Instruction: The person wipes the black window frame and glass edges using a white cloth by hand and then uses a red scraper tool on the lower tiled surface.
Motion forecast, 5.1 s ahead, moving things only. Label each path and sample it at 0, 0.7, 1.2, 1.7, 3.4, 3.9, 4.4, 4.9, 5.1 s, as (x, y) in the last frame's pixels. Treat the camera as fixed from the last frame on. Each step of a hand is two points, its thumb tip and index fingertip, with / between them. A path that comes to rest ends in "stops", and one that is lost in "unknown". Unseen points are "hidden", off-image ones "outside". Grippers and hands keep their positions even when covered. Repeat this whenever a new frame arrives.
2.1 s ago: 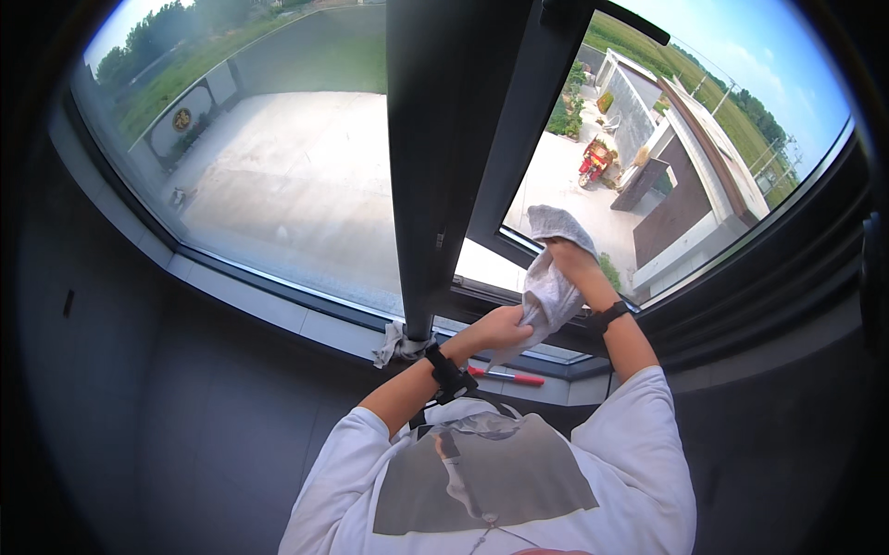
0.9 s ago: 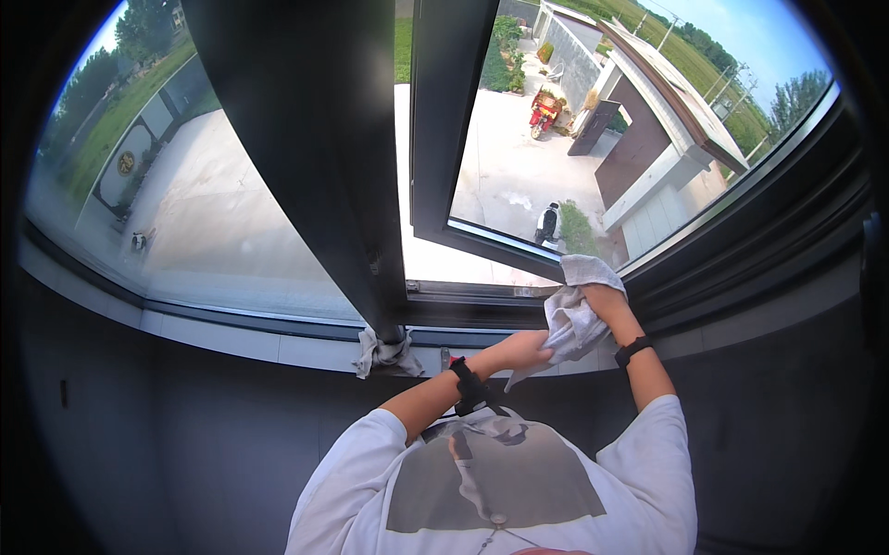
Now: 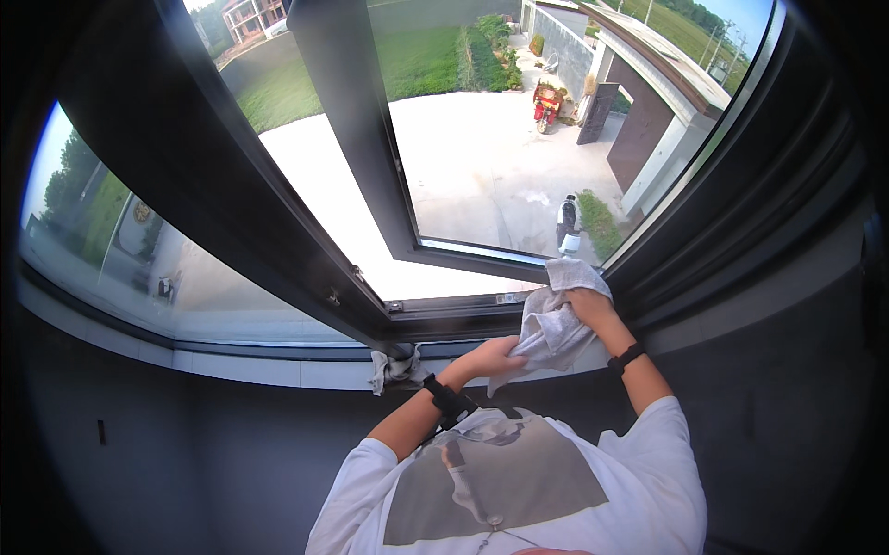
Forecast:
white cloth: (554, 319) (521, 300) (534, 233) (577, 175) (633, 193) (564, 295) (524, 303) (511, 300) (527, 302)
black-framed casement window: (556, 97) (556, 97) (556, 97) (556, 97) (518, 95) (536, 112) (535, 106) (519, 103) (507, 96)
left hand: (525, 361)/(520, 352) (504, 349)/(502, 341) (528, 305)/(532, 293) (515, 280)/(518, 272) (340, 165)/(355, 153) (339, 165)/(352, 153) (340, 165)/(353, 155) (335, 164)/(349, 155) (331, 164)/(344, 155)
right hand: (569, 295)/(559, 279) (520, 273)/(511, 259) (539, 181)/(526, 162) (612, 118)/(602, 95) (690, 121)/(699, 115) (587, 279)/(595, 262) (540, 293)/(540, 285) (542, 292)/(549, 279) (562, 283)/(569, 271)

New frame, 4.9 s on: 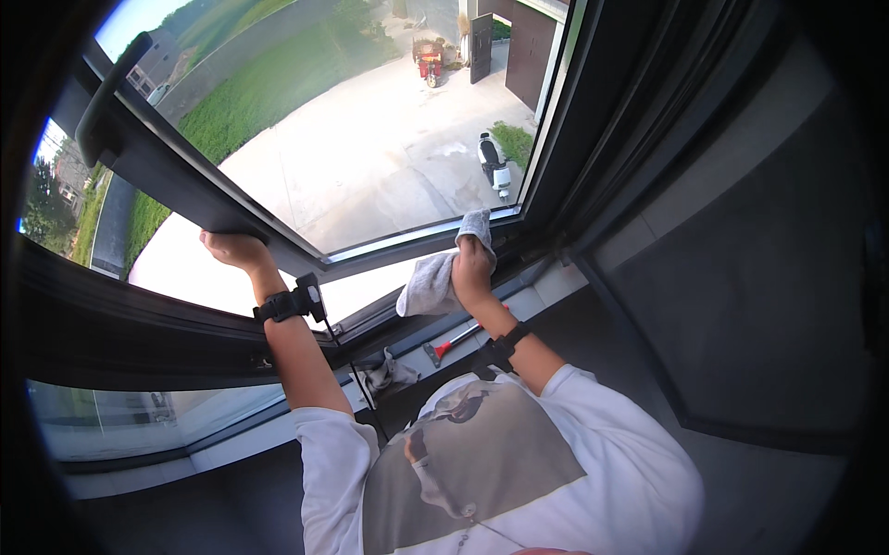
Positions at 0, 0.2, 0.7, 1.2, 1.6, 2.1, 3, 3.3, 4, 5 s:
white cloth: (440, 272) (455, 268) (444, 271) (463, 262) (488, 230) (553, 163) outside hidden hidden (591, 45)
black-framed casement window: (354, 76) (343, 75) (348, 66) (335, 48) (338, 39) (331, 25) outside outside outside outside
left hand: (206, 233)/(218, 215) (204, 235)/(214, 218) (202, 232)/(212, 215) (202, 236)/(210, 218) (204, 230)/(212, 212) (212, 232)/(219, 214) (218, 230)/(224, 210) (219, 236)/(226, 215) (223, 241)/(231, 220) (217, 233)/(226, 213)
right hand: (467, 250)/(469, 234) (482, 233)/(485, 218) (471, 243)/(476, 225) (505, 216)/(527, 199) (509, 201)/(529, 183) (550, 97)/(567, 93) unknown

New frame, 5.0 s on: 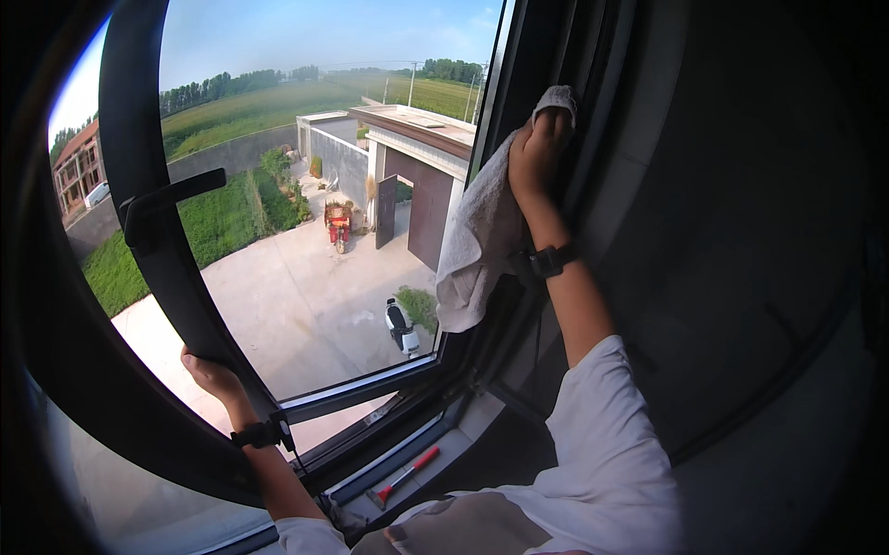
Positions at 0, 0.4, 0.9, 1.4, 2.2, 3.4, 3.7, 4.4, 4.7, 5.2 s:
white cloth: (485, 222) (476, 278) (513, 155) (554, 83) (478, 290) (486, 229) (467, 282) (463, 303) (459, 315) (440, 382)
black-framed casement window: (326, 160) (325, 160) (325, 162) (322, 164) (320, 165) (305, 166) (300, 168) (298, 173) (301, 210) (301, 211)
right hand: (532, 120)/(543, 104) (514, 193)/(526, 172) (569, 20)/(574, 8) outside (512, 221)/(517, 203) (498, 145)/(509, 130) (482, 226)/(493, 209) (474, 252)/(481, 239) (479, 256)/(484, 239) (451, 369)/(454, 356)

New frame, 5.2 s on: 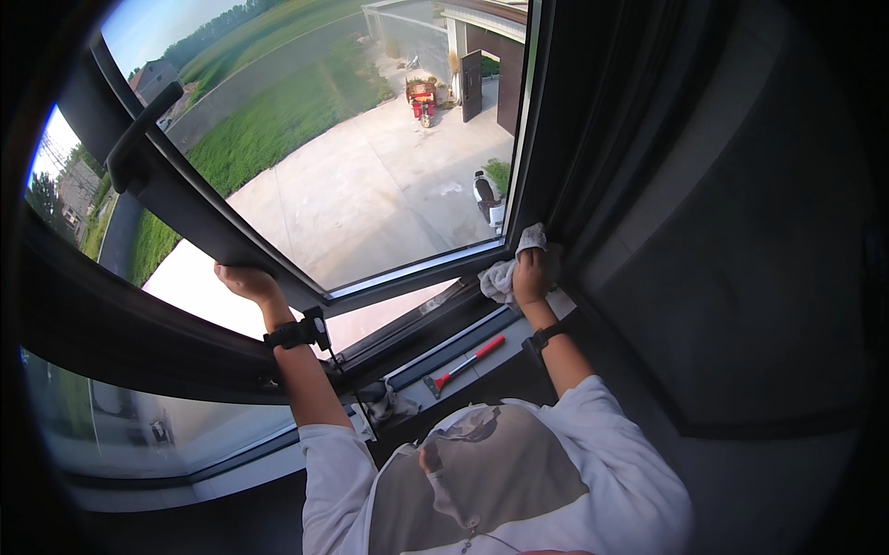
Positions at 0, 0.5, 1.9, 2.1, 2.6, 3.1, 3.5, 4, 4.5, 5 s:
white cloth: (506, 271) (546, 321) (521, 344) (502, 321) (449, 328) (359, 382) (461, 324) (445, 329) (448, 324) (412, 346)
black-framed casement window: (333, 90) (359, 139) stops
left hand: (220, 265)/(231, 249) (361, 292)/(337, 279) (455, 335)/(462, 331) (447, 326)/(452, 319) (413, 345)/(419, 336) (330, 374)/(333, 364) (392, 341)/(398, 332) (406, 340)/(413, 332) (405, 339)/(412, 332) (376, 371)/(383, 362)
right hand: (520, 256)/(525, 242) (560, 305)/(554, 283) (588, 324)/(584, 313) (566, 293)/(565, 281) (483, 302)/(477, 292) (385, 363)/(366, 356) (522, 284)/(517, 274) (470, 277)/(472, 277) (482, 266)/(484, 268) (425, 287)/(427, 287)

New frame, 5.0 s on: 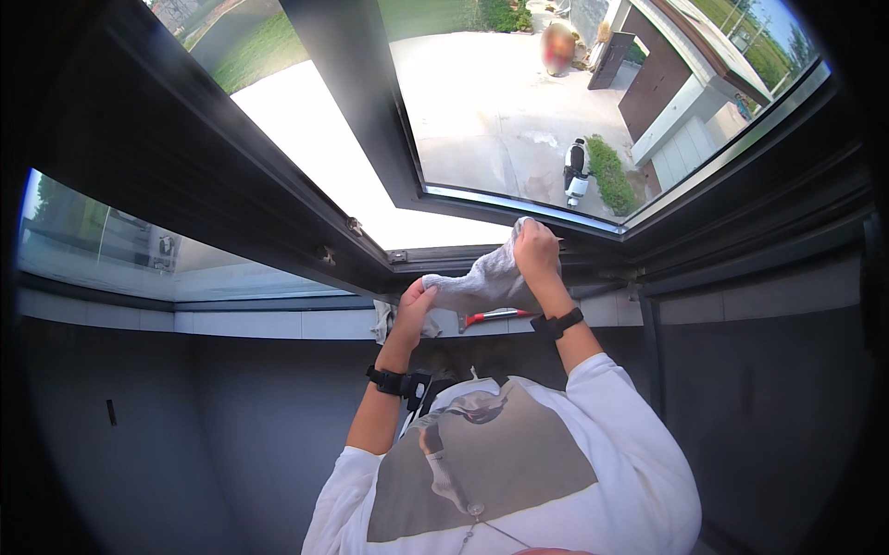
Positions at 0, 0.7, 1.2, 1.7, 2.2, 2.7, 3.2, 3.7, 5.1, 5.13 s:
white cloth: (482, 280) (421, 302) (402, 326) (399, 358) (419, 375) (402, 359) (257, 185) (329, 108) (395, 229) (397, 228)
black-framed casement window: (563, 69) (563, 69) outside outside outside outside outside outside outside outside
left hand: (435, 288)/(444, 281) (421, 303)/(415, 277) (396, 314)/(396, 295) (394, 352)/(393, 333) (413, 368)/(413, 349) (388, 344)/(386, 321) (234, 45)/(205, 9) outside (427, 223)/(423, 192) (430, 222)/(425, 191)
right hand: (523, 230)/(524, 231) (410, 292)/(414, 286) unknown

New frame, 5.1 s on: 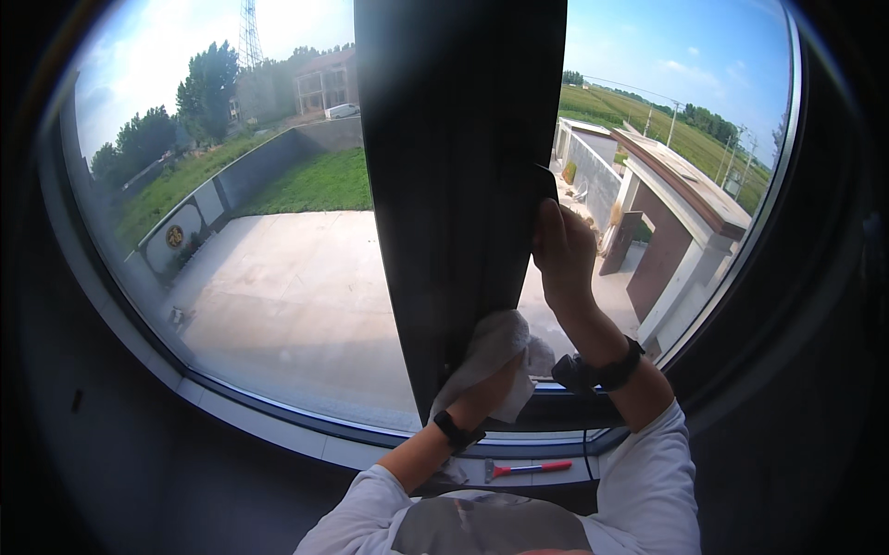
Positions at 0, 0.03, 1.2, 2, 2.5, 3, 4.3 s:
white cloth: (495, 355) (496, 355) (510, 350) (484, 362) (471, 377) (490, 366) outside
black-framed casement window: (660, 201) (658, 202) (636, 182) (641, 218) (646, 227) (652, 241) hidden
left hand: (519, 354)/(522, 330) (520, 354)/(523, 330) (516, 345)/(512, 330) (497, 365)/(478, 343) (478, 384)/(466, 358) (497, 380)/(501, 360) outside/(374, 548)
right hand: (543, 200)/(529, 228) (542, 202)/(526, 227) (535, 106)/(565, 110) (593, 108)/(608, 110) unknown

